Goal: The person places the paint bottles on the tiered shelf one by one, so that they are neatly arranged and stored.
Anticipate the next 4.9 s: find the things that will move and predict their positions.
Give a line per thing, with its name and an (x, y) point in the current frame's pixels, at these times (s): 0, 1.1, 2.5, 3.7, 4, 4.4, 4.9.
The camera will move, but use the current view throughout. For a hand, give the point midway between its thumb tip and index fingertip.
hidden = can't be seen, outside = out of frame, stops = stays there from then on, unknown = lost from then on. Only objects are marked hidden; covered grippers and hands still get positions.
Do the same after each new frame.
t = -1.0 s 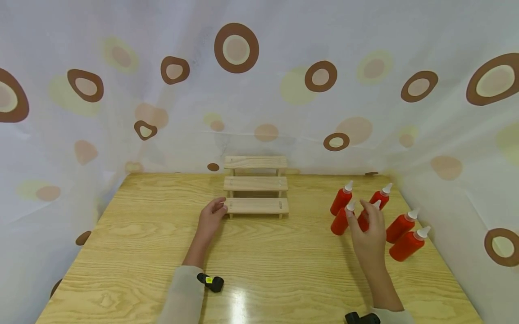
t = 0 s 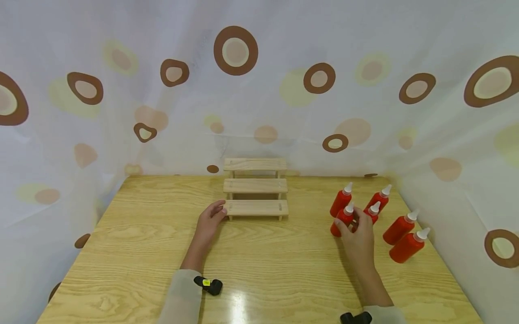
red paint bottle with white nozzle: (342, 221) (313, 202) (253, 155) (250, 149) stops
right hand: (347, 211) (320, 191) (260, 142) (263, 139) (290, 152) (321, 177) (367, 207)

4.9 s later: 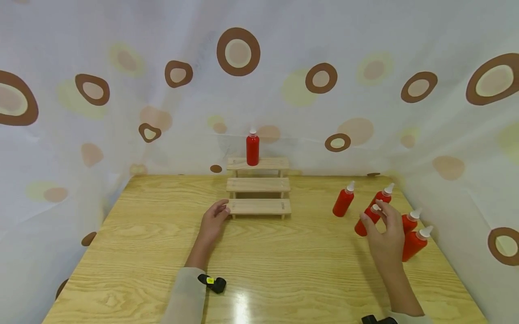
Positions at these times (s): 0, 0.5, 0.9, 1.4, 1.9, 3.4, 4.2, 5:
red paint bottle with white nozzle: (367, 221) (368, 220) (368, 220) (360, 217) (337, 206) (284, 159) (275, 149) (274, 149)
right hand: (370, 205) (377, 211) (376, 210) (368, 207) (345, 197) (293, 150) (282, 140) (286, 140)

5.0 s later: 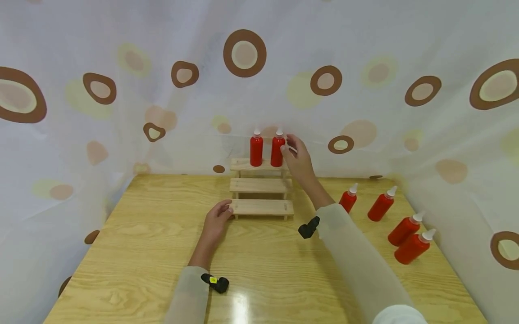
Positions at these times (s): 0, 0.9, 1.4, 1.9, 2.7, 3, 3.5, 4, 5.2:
red paint bottle with white nozzle: (413, 248) (413, 248) (413, 248) (413, 248) (413, 248) (407, 246) (387, 230) (348, 207) (284, 182)
right hand: (290, 141) (332, 169) (410, 206) (442, 228) (421, 235) (419, 233) (395, 218) (358, 197) (292, 170)

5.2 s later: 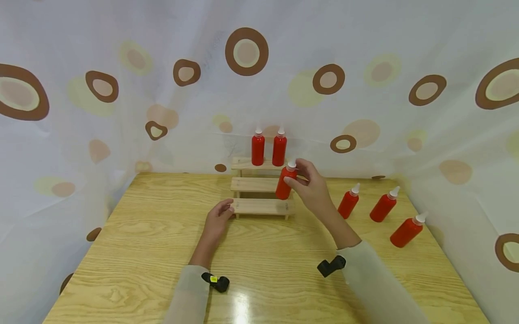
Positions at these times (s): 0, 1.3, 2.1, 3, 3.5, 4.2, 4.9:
red paint bottle with white nozzle: (285, 182) (256, 171) stops
red paint bottle with white nozzle: (406, 231) (406, 231) (406, 231) (406, 231) (407, 232) (405, 232) (381, 220)
right hand: (294, 169) (260, 161) (284, 162) (410, 210) (416, 218) (415, 218) (390, 206)

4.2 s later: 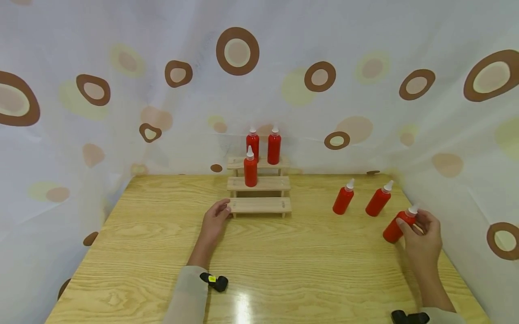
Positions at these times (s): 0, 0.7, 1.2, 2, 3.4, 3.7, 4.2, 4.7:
red paint bottle with white nozzle: (399, 226) (376, 215) (339, 198) (292, 177) (275, 169) stops
right hand: (409, 212) (385, 201) (347, 185) (300, 165) (315, 172) (339, 180) (354, 188) (350, 189)

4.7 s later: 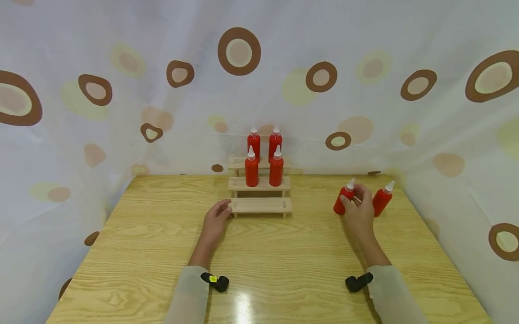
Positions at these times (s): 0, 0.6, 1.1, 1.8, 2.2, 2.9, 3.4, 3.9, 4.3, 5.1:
red paint bottle with white nozzle: (344, 199) (315, 199) (283, 198) (258, 194) (252, 193) stops
red paint bottle with white nozzle: (381, 201) (381, 201) (381, 201) (381, 201) (381, 201) (381, 201) (381, 201) (381, 201) (380, 201) (371, 204)
right hand: (351, 189) (324, 188) (291, 187) (263, 184) (257, 183) (283, 179) (337, 181) (384, 188) (388, 191) (378, 191)

